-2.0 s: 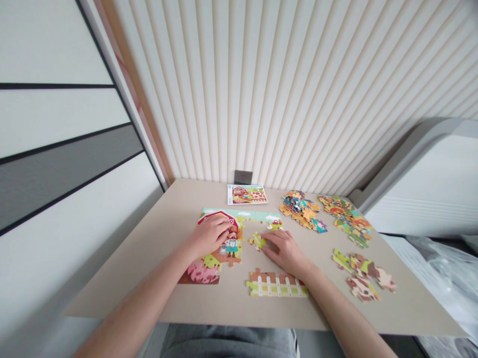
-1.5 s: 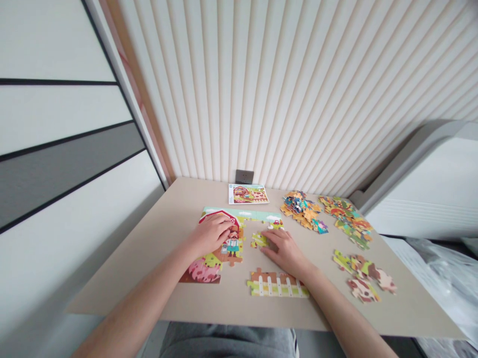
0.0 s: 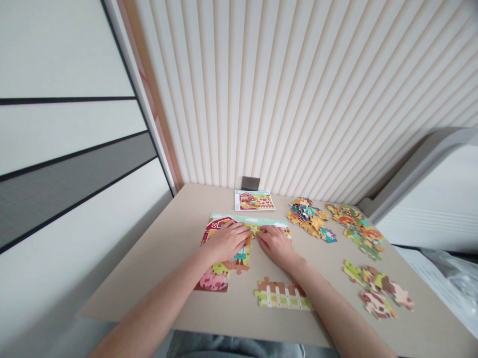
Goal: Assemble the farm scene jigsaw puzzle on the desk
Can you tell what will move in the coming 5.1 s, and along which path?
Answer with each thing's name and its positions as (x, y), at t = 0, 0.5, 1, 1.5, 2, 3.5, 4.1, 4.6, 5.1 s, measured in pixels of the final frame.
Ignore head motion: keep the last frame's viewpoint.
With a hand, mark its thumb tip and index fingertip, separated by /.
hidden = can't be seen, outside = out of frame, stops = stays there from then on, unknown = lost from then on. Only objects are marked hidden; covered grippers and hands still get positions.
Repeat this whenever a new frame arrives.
green hillside puzzle piece: (352, 271) (352, 271) (352, 271) (353, 271) (347, 271) (267, 234) stops
left hand: (246, 240)/(256, 235) (246, 242)/(256, 238) (244, 241)/(254, 236) (219, 221)/(225, 219) (223, 224)/(228, 222) (227, 228)/(234, 225) (210, 219)/(215, 216) stops
right hand: (260, 238)/(255, 236) (260, 239)/(256, 237) (274, 253)/(268, 247) (354, 281)/(348, 268) (348, 278)/(345, 262) (272, 244)/(268, 235) (275, 240)/(267, 236) (279, 246)/(272, 245) (302, 270)/(296, 251)

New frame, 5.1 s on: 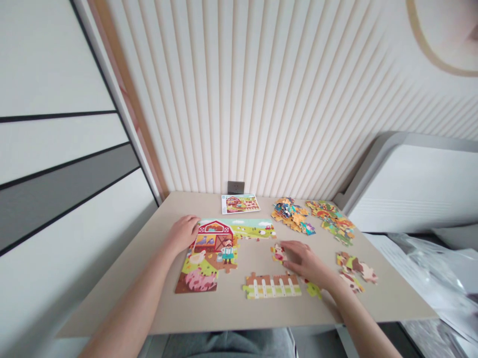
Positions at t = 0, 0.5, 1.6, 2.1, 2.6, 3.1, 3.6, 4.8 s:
cow head puzzle piece: (279, 254) (266, 253) (246, 244) stops
left hand: (198, 225)/(203, 222) (199, 225)/(203, 222) (199, 225)/(204, 222) (215, 229)/(221, 224) (235, 250)/(248, 248) (229, 248)/(244, 245) (231, 250)/(242, 250) (175, 278)/(187, 259)
right hand: (285, 262)/(280, 245) (272, 259)/(268, 241) (249, 254)/(242, 246) (249, 264)/(241, 262) (251, 266)/(243, 266) (251, 264)/(244, 259) (250, 265)/(242, 256) (268, 320)/(260, 294)

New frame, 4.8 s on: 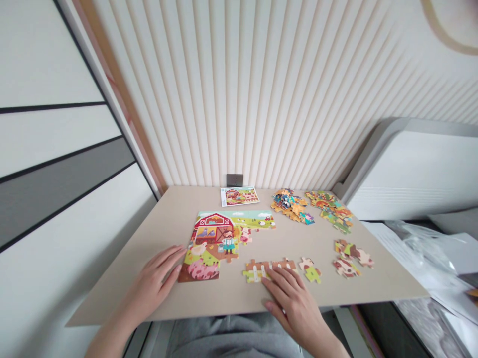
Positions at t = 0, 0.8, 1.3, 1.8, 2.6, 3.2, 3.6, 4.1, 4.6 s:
cow chest and grass puzzle piece: (310, 270) (307, 257) (259, 235) (257, 235) (272, 246) (275, 245) (270, 244) (258, 243) (244, 246)
right hand: (268, 304)/(261, 281) (309, 265)/(309, 250) (267, 242)/(259, 227) (266, 241)/(257, 229) (277, 252)/(269, 235) (283, 245)/(274, 234) (276, 248)/(270, 234) (266, 248)/(258, 234) (251, 251)/(245, 242)

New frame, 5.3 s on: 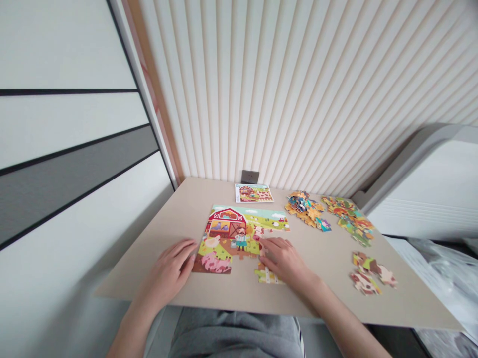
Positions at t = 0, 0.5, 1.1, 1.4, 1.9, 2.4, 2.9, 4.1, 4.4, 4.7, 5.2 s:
small cow-spotted puzzle piece: (363, 282) (363, 282) (363, 282) (363, 282) (363, 282) (363, 282) (362, 280) (318, 254) stops
green and brown puzzle piece: (363, 262) (363, 262) (363, 262) (363, 262) (363, 262) (363, 262) (363, 262) (363, 258) (362, 257) (334, 253) (329, 252)
right hand: (263, 257)/(258, 241) (263, 255)/(259, 239) (257, 255)/(251, 249) (258, 256)/(252, 254) (299, 257)/(291, 253) (320, 274)/(311, 270) (365, 289)/(374, 277) (360, 259)/(368, 253) (360, 258)/(370, 252) (333, 258)/(335, 244) (380, 274)/(390, 268)

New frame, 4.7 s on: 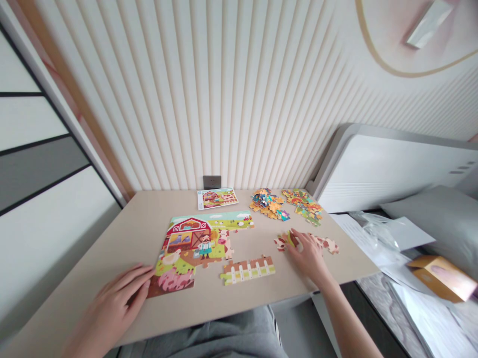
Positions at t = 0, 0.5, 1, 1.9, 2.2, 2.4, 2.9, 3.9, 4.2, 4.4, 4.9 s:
pink and brown cow body puzzle piece: (329, 245) (331, 244) (324, 245) (264, 238) (262, 237) (261, 235) (252, 235) (243, 240) (242, 240) (240, 238) (233, 235)
right hand: (291, 243)/(292, 230) (328, 246)/(335, 239) (315, 242)/(322, 234) (272, 243)/(267, 229) (267, 243)/(263, 229) (263, 243)/(261, 229) (256, 245)/(253, 228) (248, 249)/(244, 232) (248, 249)/(244, 233) (246, 247)/(242, 231) (239, 244)/(235, 231)

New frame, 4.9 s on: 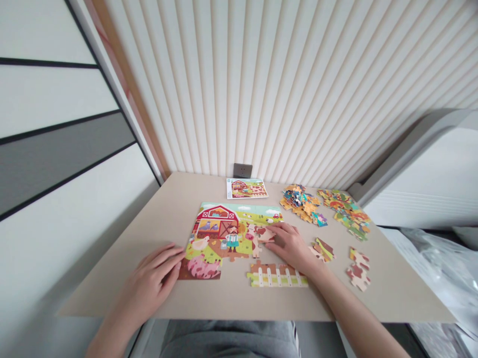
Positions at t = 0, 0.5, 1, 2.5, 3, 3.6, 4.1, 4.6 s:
pink and brown cow body puzzle piece: (264, 234) (271, 236) (271, 235) (273, 238) (274, 240) (274, 238) (280, 235) (281, 234)
right hand: (269, 243)/(265, 228) (275, 245)/(271, 230) (274, 246)/(271, 231) (276, 248)/(273, 233) (274, 248)/(273, 233) (278, 246)/(276, 231) (286, 240)/(281, 228) (289, 239)/(285, 226)

